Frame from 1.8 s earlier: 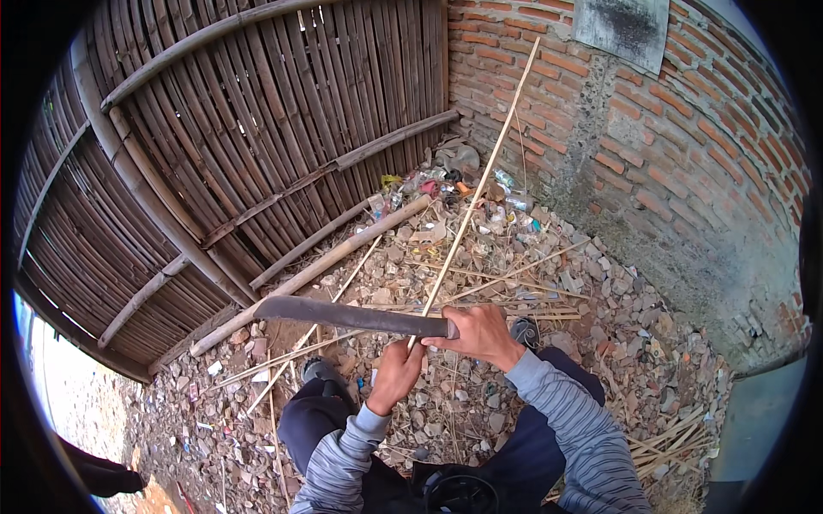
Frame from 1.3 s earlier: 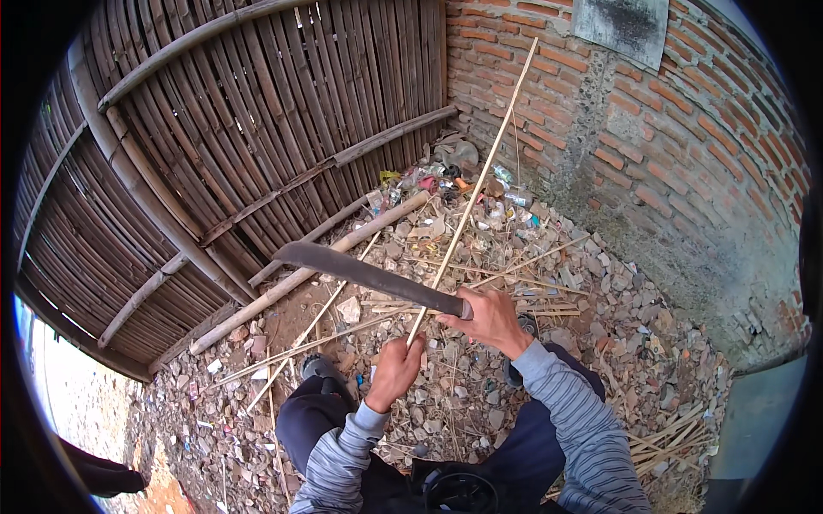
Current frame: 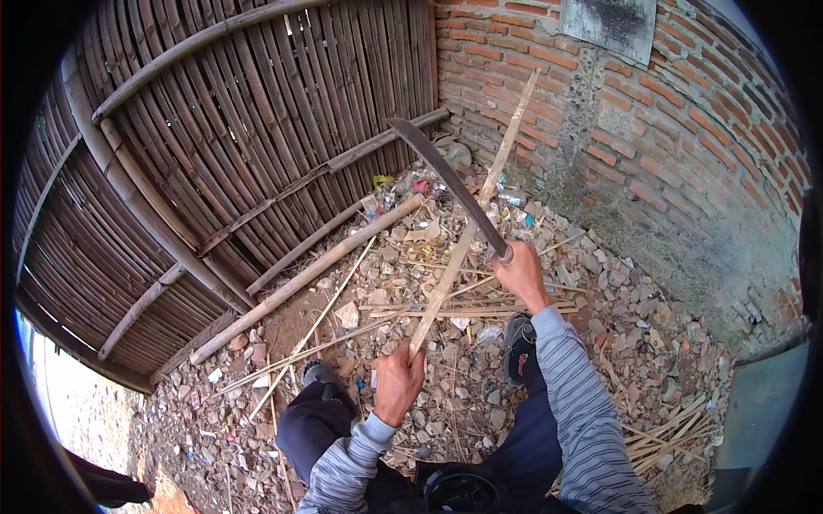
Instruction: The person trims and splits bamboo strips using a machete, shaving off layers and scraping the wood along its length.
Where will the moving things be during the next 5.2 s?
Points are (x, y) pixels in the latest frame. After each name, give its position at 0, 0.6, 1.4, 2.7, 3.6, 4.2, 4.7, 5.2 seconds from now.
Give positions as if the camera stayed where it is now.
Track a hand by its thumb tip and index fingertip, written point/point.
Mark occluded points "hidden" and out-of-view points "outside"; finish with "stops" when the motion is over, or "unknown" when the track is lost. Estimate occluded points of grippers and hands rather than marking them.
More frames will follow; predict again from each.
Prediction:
machete with wooden handle: (465, 198) (394, 327) (410, 285) (405, 282) (401, 276) (450, 219) (527, 187) (547, 188)
long pale bamboo strip: (463, 244) (464, 242) (464, 241) (444, 248) (442, 249) (453, 255) (471, 295) (407, 312)
left hand: (421, 346)/(415, 348) (436, 350)/(418, 362) (426, 341)/(421, 351) (411, 336)/(403, 339) (412, 338)/(404, 342) (417, 345)/(409, 349) (412, 387)/(404, 390) (379, 389)/(371, 401)
right hand: (495, 255)/(496, 254) (467, 322)/(463, 313) (479, 302)/(479, 292) (466, 322)/(469, 321) (461, 312)/(461, 309) (496, 270)/(498, 271) (552, 242)/(555, 241) (540, 244)/(541, 254)

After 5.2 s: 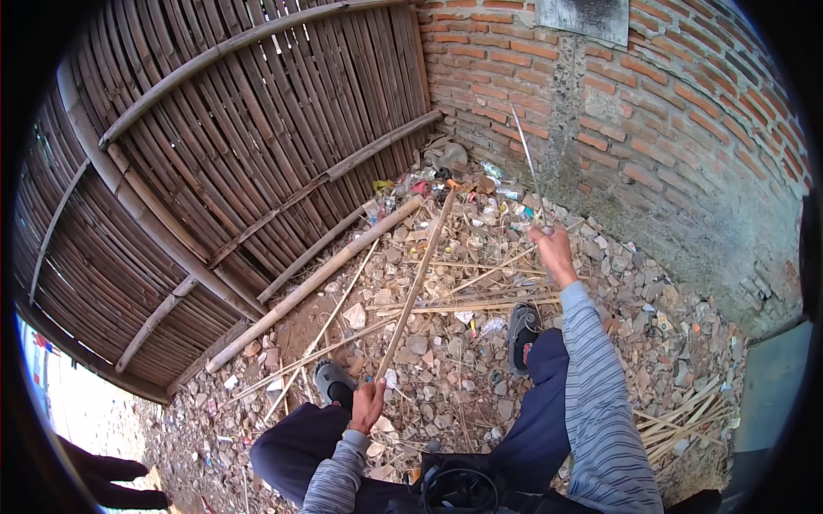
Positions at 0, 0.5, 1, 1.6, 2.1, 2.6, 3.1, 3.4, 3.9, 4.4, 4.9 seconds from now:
machete with wooden handle: (532, 176) (474, 172) (455, 195) (401, 216) (374, 282) (376, 271) (371, 288) (430, 202) (401, 264) (405, 243) (375, 285)
long pale bamboo strip: (408, 306) (448, 260) (434, 269) (421, 260) (421, 266) (412, 269) (410, 268) (421, 279) (422, 279) (411, 278) (413, 270)
left hand: (383, 380)/(377, 393) (396, 369)/(392, 387) (415, 344)/(384, 310) (413, 315)/(404, 314) (409, 315)/(408, 325) (403, 311)/(404, 322) (404, 311)/(402, 325) (411, 326)/(408, 342) (409, 324)/(407, 339) (401, 317)/(394, 329) (401, 314)/(403, 321)
right hand: (530, 231)/(533, 241) (468, 236)/(469, 239) (438, 269)/(444, 277) (436, 273)/(440, 271) (437, 309)/(435, 299) (441, 307)/(437, 294) (441, 310)/(435, 296) (472, 257)/(471, 251) (465, 289)/(462, 281) (441, 287)/(450, 289) (428, 308)/(445, 293)

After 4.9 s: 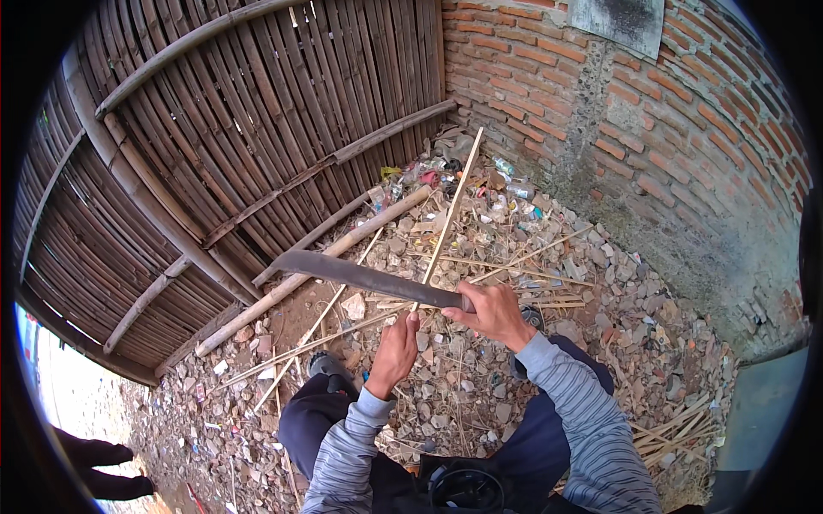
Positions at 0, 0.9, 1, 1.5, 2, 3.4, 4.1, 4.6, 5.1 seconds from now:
machete with wooden handle: (388, 284) (400, 273) (400, 273) (386, 303) (398, 270) (478, 185) (466, 194) (549, 194) (554, 176)
long pale bamboo strip: (430, 270) (431, 268) (430, 268) (424, 273) (426, 268) (451, 293) (437, 297) (444, 293) (468, 292)
left hand: (414, 316)/(414, 323) (415, 322)/(411, 326) (416, 322)/(411, 327) (412, 323)/(410, 324) (414, 322)/(408, 322) (428, 346)/(424, 348) (409, 358)/(405, 365) (413, 348)/(406, 372) (425, 349)/(423, 371)
right hand: (445, 312)/(462, 296) (448, 303)/(463, 288) (447, 304)/(462, 289) (438, 325)/(456, 305) (446, 303)/(462, 284) (508, 238)/(518, 234) (509, 233)/(527, 234) (530, 223)/(522, 232) (520, 221)/(522, 229)

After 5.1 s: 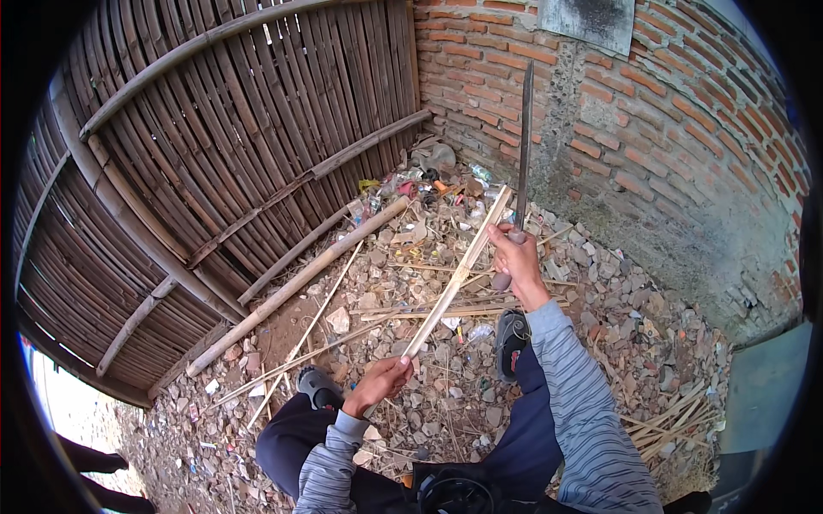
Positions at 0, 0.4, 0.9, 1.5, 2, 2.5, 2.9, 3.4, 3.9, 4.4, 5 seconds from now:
machete with wooden handle: (523, 180) (537, 184) (548, 170) (519, 105) (588, 192) (551, 230) (507, 246) (521, 255) (572, 243) (569, 246) (559, 232)
long pale bamboo strip: (444, 299) (442, 296) (447, 288) (406, 270) (409, 277) (431, 273) (425, 278) (464, 254) (500, 228) (504, 206) (496, 225)
left hand: (406, 358)/(406, 380) (404, 349)/(407, 371) (408, 343)/(411, 365) (429, 213)/(424, 184) (431, 175)/(427, 150) (439, 186)/(438, 160) (434, 198)/(433, 168) (360, 273)/(331, 241) (435, 353)/(419, 331) (421, 307)/(412, 283) (376, 344)/(361, 320)
right hand: (491, 227)/(494, 235) (498, 223)/(498, 231) (504, 218)/(504, 224) (458, 183)/(457, 191) (560, 290)/(498, 292) (576, 354)/(481, 362) (568, 319)/(476, 352) (571, 312)/(504, 346) (605, 298)/(553, 312) (594, 321)/(569, 332) (585, 300)/(557, 331)

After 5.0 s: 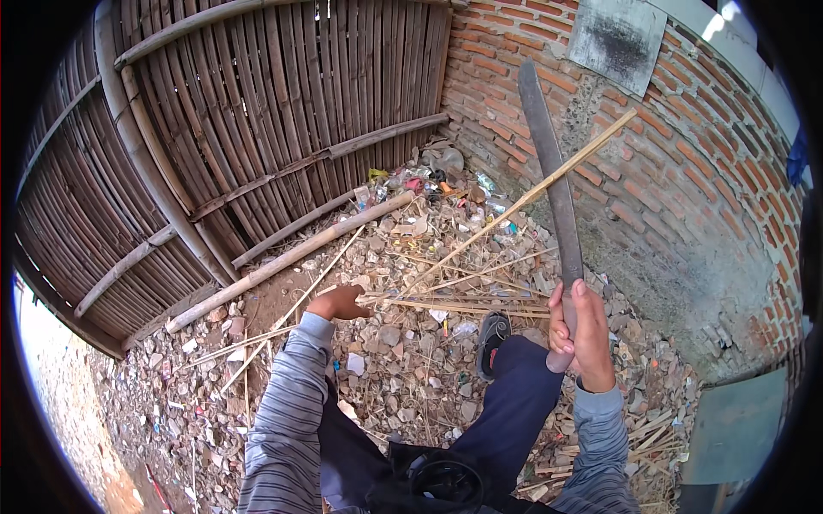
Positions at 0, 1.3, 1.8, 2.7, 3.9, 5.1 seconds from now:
machete with wooden handle: (564, 221) (602, 213) (618, 212) (629, 133) (463, 223) (401, 230)
long pale bamboo strip: (514, 208) (562, 192) (578, 206) (555, 137) (420, 189) (396, 226)
left hand: (372, 317)/(359, 293) (351, 292)/(323, 257) (354, 291)/(325, 256) (352, 291)/(327, 258) (371, 133)/(317, 84) (481, 39)/(457, 32)
right hand: (581, 278)/(554, 305) (610, 261)/(598, 289) (616, 271)/(607, 293) (628, 185)/(610, 210) (468, 283)/(469, 308) (400, 254)/(402, 277)

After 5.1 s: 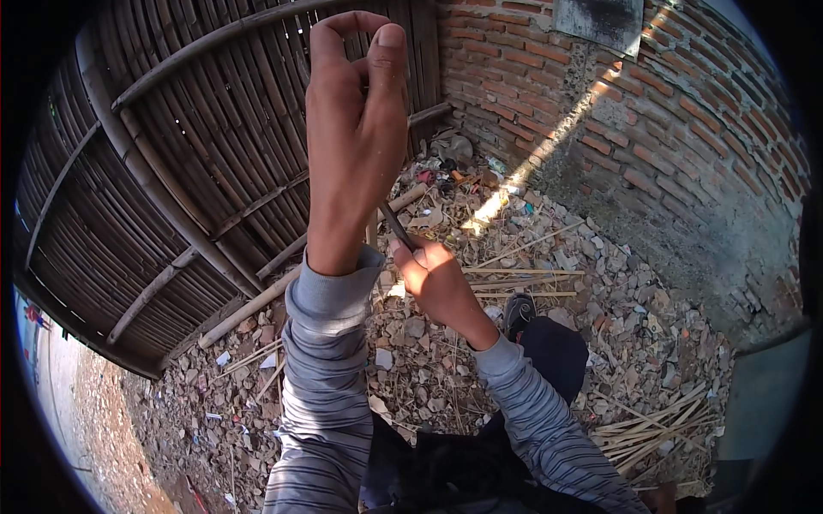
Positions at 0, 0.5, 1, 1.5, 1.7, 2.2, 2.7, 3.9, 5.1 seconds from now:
machete with wooden handle: (393, 222) (383, 201) (395, 224) (393, 221) (390, 213) (387, 208) (380, 213) (374, 225) (383, 259)
long pale bamboo strip: (374, 218) (366, 222) (377, 235) (373, 230) (367, 222) (366, 218) (366, 213) (359, 226) (356, 209)
left hand: (400, 33)/(386, 31) (387, 37)/(371, 40) (405, 48)/(382, 52) (394, 36)/(380, 40) (380, 35)/(368, 39) (368, 22)/(355, 36) (375, 28)/(365, 36) (354, 50)/(341, 53) (322, 42)/(345, 42)
right hand: (394, 245)/(401, 267) (406, 234)/(422, 236) (396, 256)/(394, 266) (395, 250)/(403, 271) (399, 240)/(407, 271) (385, 241)/(385, 253) (387, 243)/(390, 261) (371, 253)/(377, 262) (386, 289)/(394, 302)

